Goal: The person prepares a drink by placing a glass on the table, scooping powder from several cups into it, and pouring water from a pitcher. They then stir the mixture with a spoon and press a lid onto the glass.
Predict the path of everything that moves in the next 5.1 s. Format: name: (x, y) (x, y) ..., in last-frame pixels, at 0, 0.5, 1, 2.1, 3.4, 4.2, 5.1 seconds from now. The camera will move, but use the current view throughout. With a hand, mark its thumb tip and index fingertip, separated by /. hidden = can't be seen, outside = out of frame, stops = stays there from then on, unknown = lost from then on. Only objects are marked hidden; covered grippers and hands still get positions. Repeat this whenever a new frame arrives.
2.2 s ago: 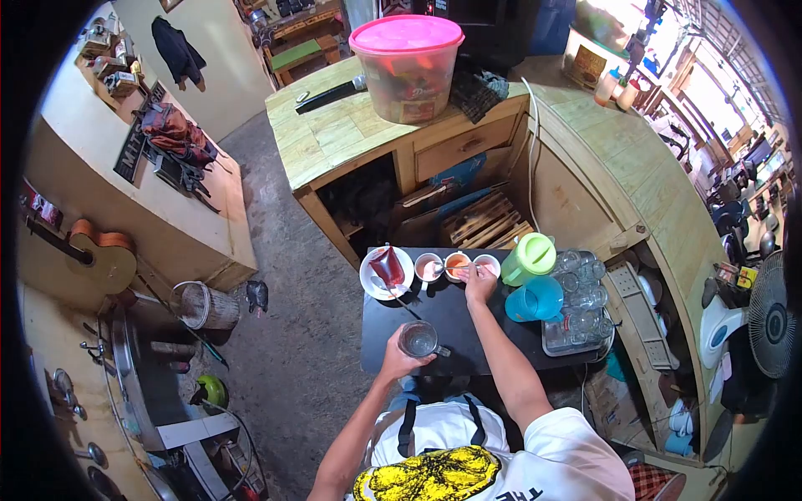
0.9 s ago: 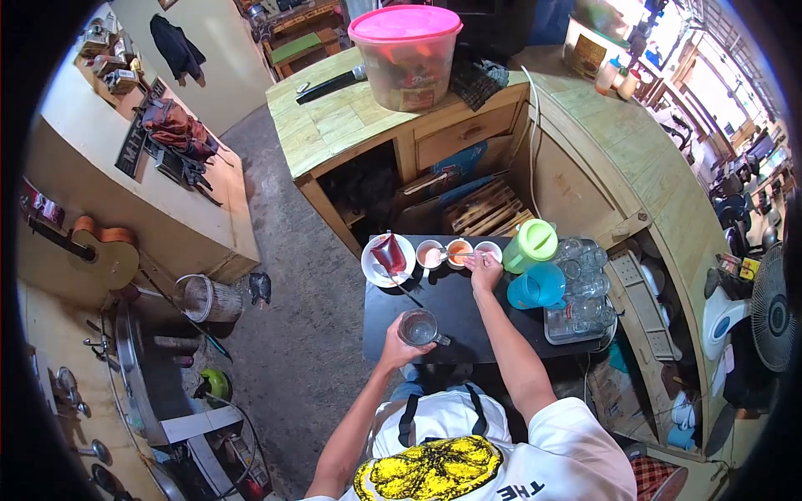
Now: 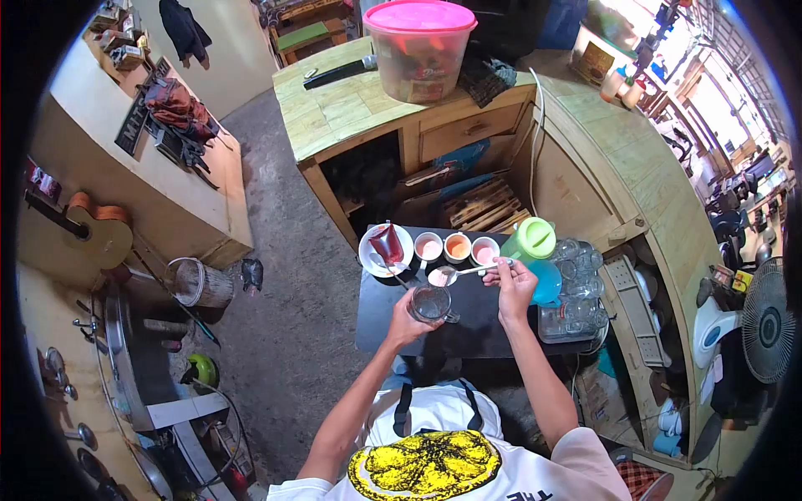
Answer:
clear glass mug: (431, 303) (438, 304) (439, 312) (413, 317) (448, 309) stops
blue plastic pitcher: (543, 283) (543, 283) (543, 283) (543, 283) (532, 286) (528, 299) (524, 306)
metal spoon: (466, 271) (458, 303) (469, 306) (439, 252) stops
left hand: (444, 322)/(432, 292) (453, 324)/(442, 290) (450, 328)/(440, 292) (425, 337)/(416, 310) (451, 324)/(447, 297) (441, 335)/(431, 300) (439, 330)/(435, 295)
right hand: (500, 258)/(495, 260) (482, 309)/(482, 301) (497, 315)/(496, 313) (448, 258)/(456, 251) (558, 294)/(548, 302) (545, 310)/(542, 327) (541, 314)/(540, 332)

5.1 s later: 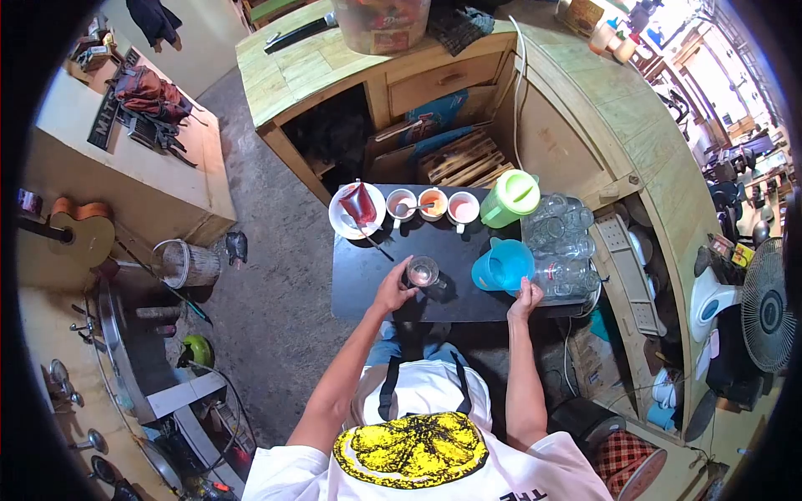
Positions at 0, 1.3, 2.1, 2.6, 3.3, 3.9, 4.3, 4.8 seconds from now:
blue plastic pitcher: (505, 267) (464, 286) stops
left hand: (416, 293)/(410, 256) (385, 320)/(391, 309) stops
right hand: (525, 276)/(525, 295) (484, 288)/(499, 306) stops

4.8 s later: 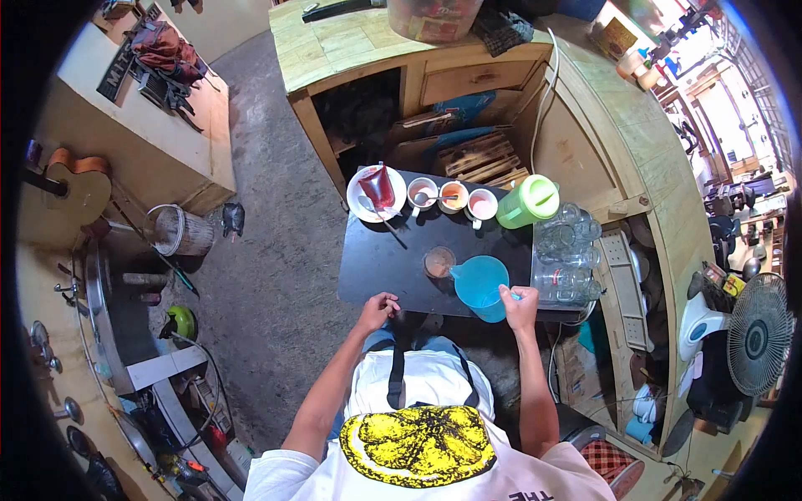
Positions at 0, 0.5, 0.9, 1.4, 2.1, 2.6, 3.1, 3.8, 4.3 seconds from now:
left hand: (390, 307)/(397, 299) (390, 306)/(396, 299) (390, 306)/(396, 299) (390, 306)/(396, 299) (389, 306)/(396, 299) (390, 305)/(397, 299) (396, 308)/(398, 297) (435, 283)/(432, 245) (430, 287)/(425, 253)

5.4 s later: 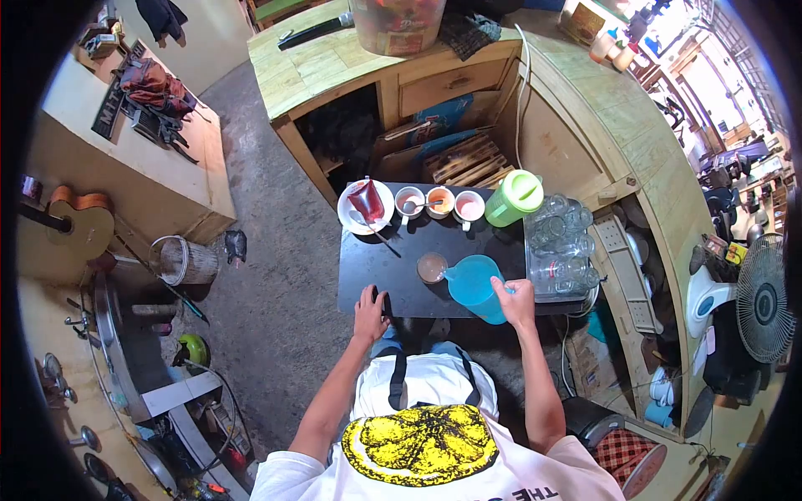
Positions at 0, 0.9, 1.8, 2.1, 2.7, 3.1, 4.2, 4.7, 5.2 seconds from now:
left hand: (386, 320)/(384, 293) (386, 322)/(384, 292) (386, 321)/(384, 292) (386, 322)/(383, 294) (386, 321)/(383, 292) (386, 320)/(383, 292) (386, 320)/(383, 292) (390, 316)/(385, 289) (434, 289)/(428, 251)

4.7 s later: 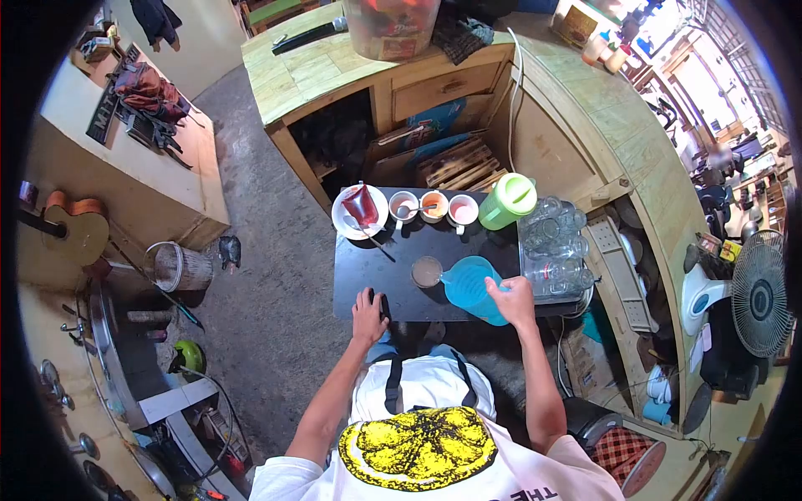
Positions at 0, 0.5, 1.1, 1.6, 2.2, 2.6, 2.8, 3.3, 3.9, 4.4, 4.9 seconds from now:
blue plastic pitcher: (474, 288) (474, 284) (472, 285) (469, 285) (485, 281) (506, 264) (508, 257) stops
left hand: (386, 321)/(380, 294) (430, 292)/(423, 255) (433, 292)/(420, 255) (429, 294)/(418, 263) (429, 295)/(420, 259) (437, 293)/(422, 263) (438, 294)/(419, 259) (436, 297)/(419, 269) (435, 297)/(424, 265) (430, 298)/(425, 265) (420, 298)/(420, 265)
right hand: (486, 282)/(507, 301) (485, 278)/(505, 296) (484, 281)/(503, 299) (479, 281)/(501, 297) (508, 279)/(514, 301) (526, 272)/(526, 290) (527, 267)/(528, 284) (526, 266)/(526, 282) (524, 306)/(528, 300) (449, 317)/(452, 298) (429, 308)/(445, 273)

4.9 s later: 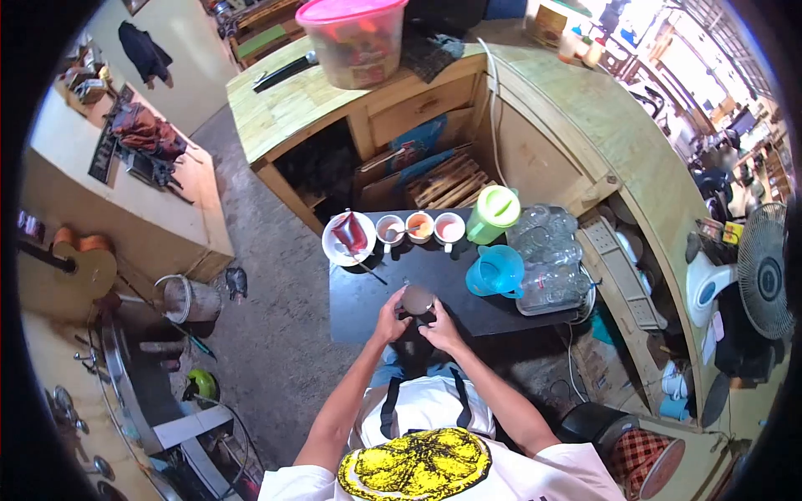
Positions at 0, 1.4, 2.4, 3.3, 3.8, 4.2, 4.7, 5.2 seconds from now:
clear glass mug: (416, 301) (390, 315) (416, 299) stops
long metal spoon: (363, 266) (353, 255) (453, 284) (421, 298) (424, 301) (427, 296) (419, 294) (421, 302)
left hand: (411, 319)/(408, 286) (398, 331)/(393, 302) (422, 322)/(402, 287) (419, 316)/(405, 285) (418, 314)/(405, 284) (417, 315)/(403, 285) (416, 315)/(403, 285) (407, 324)/(402, 288)
right hand: (420, 328)/(434, 292) (363, 264)/(370, 260) (486, 278)/(477, 278) (423, 303)/(421, 297) (423, 302)/(427, 302) (427, 297)/(432, 299) (419, 296)/(424, 297) (421, 304)/(427, 305)

